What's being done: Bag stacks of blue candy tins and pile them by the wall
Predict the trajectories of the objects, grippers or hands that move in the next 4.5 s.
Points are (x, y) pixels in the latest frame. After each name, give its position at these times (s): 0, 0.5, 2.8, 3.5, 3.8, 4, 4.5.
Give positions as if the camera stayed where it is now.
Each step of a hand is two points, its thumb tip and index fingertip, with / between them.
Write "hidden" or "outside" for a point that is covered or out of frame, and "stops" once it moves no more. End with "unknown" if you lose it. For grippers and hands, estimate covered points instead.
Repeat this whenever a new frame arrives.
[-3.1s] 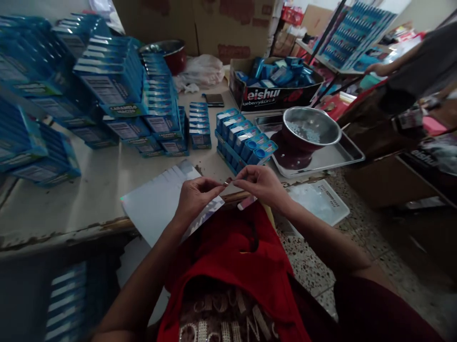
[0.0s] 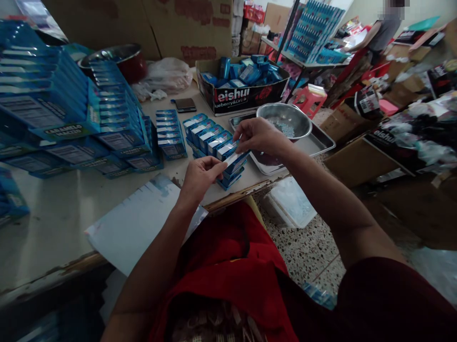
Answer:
glossy white sticker sheet: (140, 223) (140, 223) (140, 223) (157, 227) (158, 228) (161, 224) (162, 229)
display tray of blue candy tins: (214, 143) (214, 143) (157, 110) stops
left hand: (230, 164)/(224, 171) (232, 163)/(227, 172) (139, 73)/(137, 78) (149, 206)/(131, 194) (156, 185)/(154, 191) (157, 182)/(158, 190) (153, 184)/(154, 191)
right hand: (235, 155)/(235, 139) (234, 156)/(238, 138) (145, 101)/(149, 94) (169, 212)/(164, 207) (171, 208)/(169, 204) (165, 184)/(159, 177) (169, 189)/(161, 183)

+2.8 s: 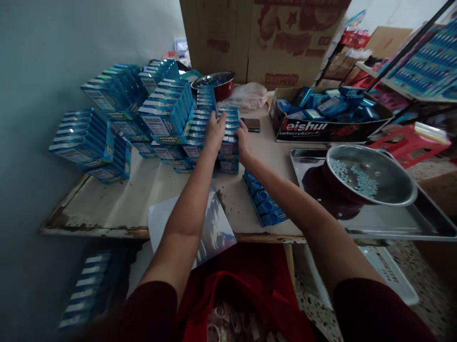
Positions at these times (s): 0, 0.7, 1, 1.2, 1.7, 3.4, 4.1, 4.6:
glossy white sticker sheet: (200, 228) (190, 232) (191, 234) (194, 233) (193, 238) (182, 220) stops
clear seal sticker: hidden hidden hidden hidden hidden (294, 187) (275, 170) (271, 169)
left hand: (227, 103)/(223, 104) (191, 207)/(182, 191) (202, 192)/(199, 196) (204, 191)/(202, 197) (201, 192)/(199, 198) (277, 174)/(269, 166) (268, 166)/(261, 172) (266, 165)/(258, 170)
right hand: (223, 124)/(227, 116) (203, 223)/(201, 216) (206, 219)/(205, 214) (210, 196)/(207, 187) (210, 201)/(206, 192) (301, 183)/(306, 188) (280, 166)/(286, 172) (277, 169)/(279, 172)

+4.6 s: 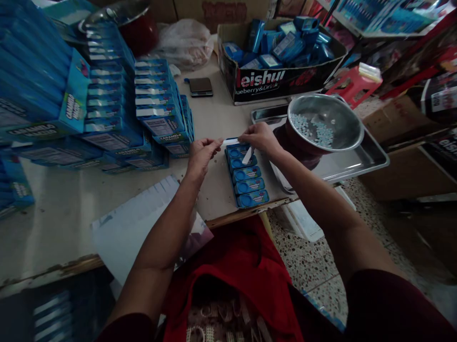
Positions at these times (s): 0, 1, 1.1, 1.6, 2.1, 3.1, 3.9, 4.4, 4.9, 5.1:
glossy white sticker sheet: (141, 228) (141, 228) (141, 228) (141, 228) (141, 228) (141, 228) (141, 228) (141, 228) (141, 228) (155, 238)
clear seal sticker: (248, 156) (248, 153) (247, 152) (246, 150) (240, 151) (231, 151) (233, 152) (236, 152) stops
left hand: (225, 138)/(218, 145) (229, 142)/(223, 150) (229, 142)/(223, 150) (228, 144)/(216, 151) (235, 155)/(229, 157) (223, 150)/(219, 156) (228, 153)/(220, 160) (234, 151)/(228, 162) (213, 170)/(207, 170) (153, 191)/(144, 187)
right hand: (239, 140)/(243, 142) (237, 141)/(247, 140) (238, 141)/(247, 138) (237, 142)/(249, 139) (237, 117)/(251, 129) (241, 149)/(246, 140) (241, 150)/(244, 140) (242, 150)/(249, 143) (239, 148)/(251, 142) (243, 140)/(250, 137)

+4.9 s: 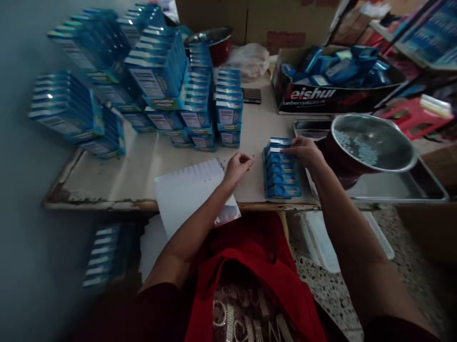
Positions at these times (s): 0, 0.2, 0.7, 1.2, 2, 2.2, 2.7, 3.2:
glossy white sticker sheet: (194, 195) (196, 201) (200, 203) (206, 197) (210, 190) stops
left hand: (252, 161)/(246, 160) (200, 167)/(194, 162) (202, 170)/(195, 165) (194, 171)/(193, 170) (192, 164)/(188, 170) stops
right hand: (277, 148)/(289, 145) (282, 142)/(289, 141) (216, 172)/(221, 165) (212, 172)/(216, 171) (211, 178)/(213, 173) (211, 177)/(212, 171) (212, 178)/(213, 172) (208, 180)/(210, 170)

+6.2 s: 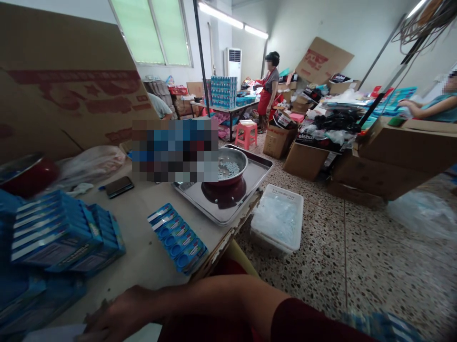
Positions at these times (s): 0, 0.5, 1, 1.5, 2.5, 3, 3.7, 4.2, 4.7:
glossy white sticker sheet: (61, 334) (55, 339) outside outside outside outside outside outside outside
right hand: outside outside outside/(103, 321) (100, 323)/(106, 317) outside/(103, 311) outside outside outside outside

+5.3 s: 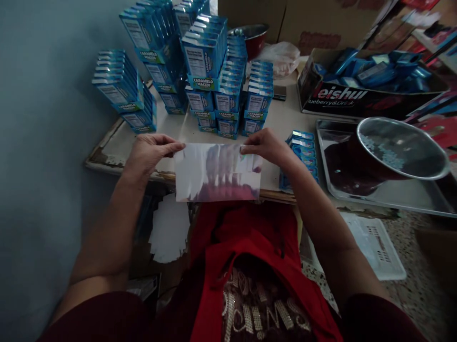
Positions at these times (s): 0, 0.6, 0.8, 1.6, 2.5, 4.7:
glossy white sticker sheet: (218, 172) (234, 170) (232, 170) (235, 166) (217, 161) (217, 161)
clear seal sticker: hidden hidden hidden hidden (283, 160) (300, 153)
left hand: (188, 146)/(179, 146) (203, 152)/(199, 152) (204, 151)/(200, 152) (199, 152)/(198, 153) (264, 147)/(266, 156) (293, 150)/(279, 156)
right hand: (237, 153)/(243, 152) (255, 142)/(257, 143) (221, 146)/(218, 143) (204, 159)/(203, 158) (291, 156)/(296, 163) (306, 146)/(316, 149)

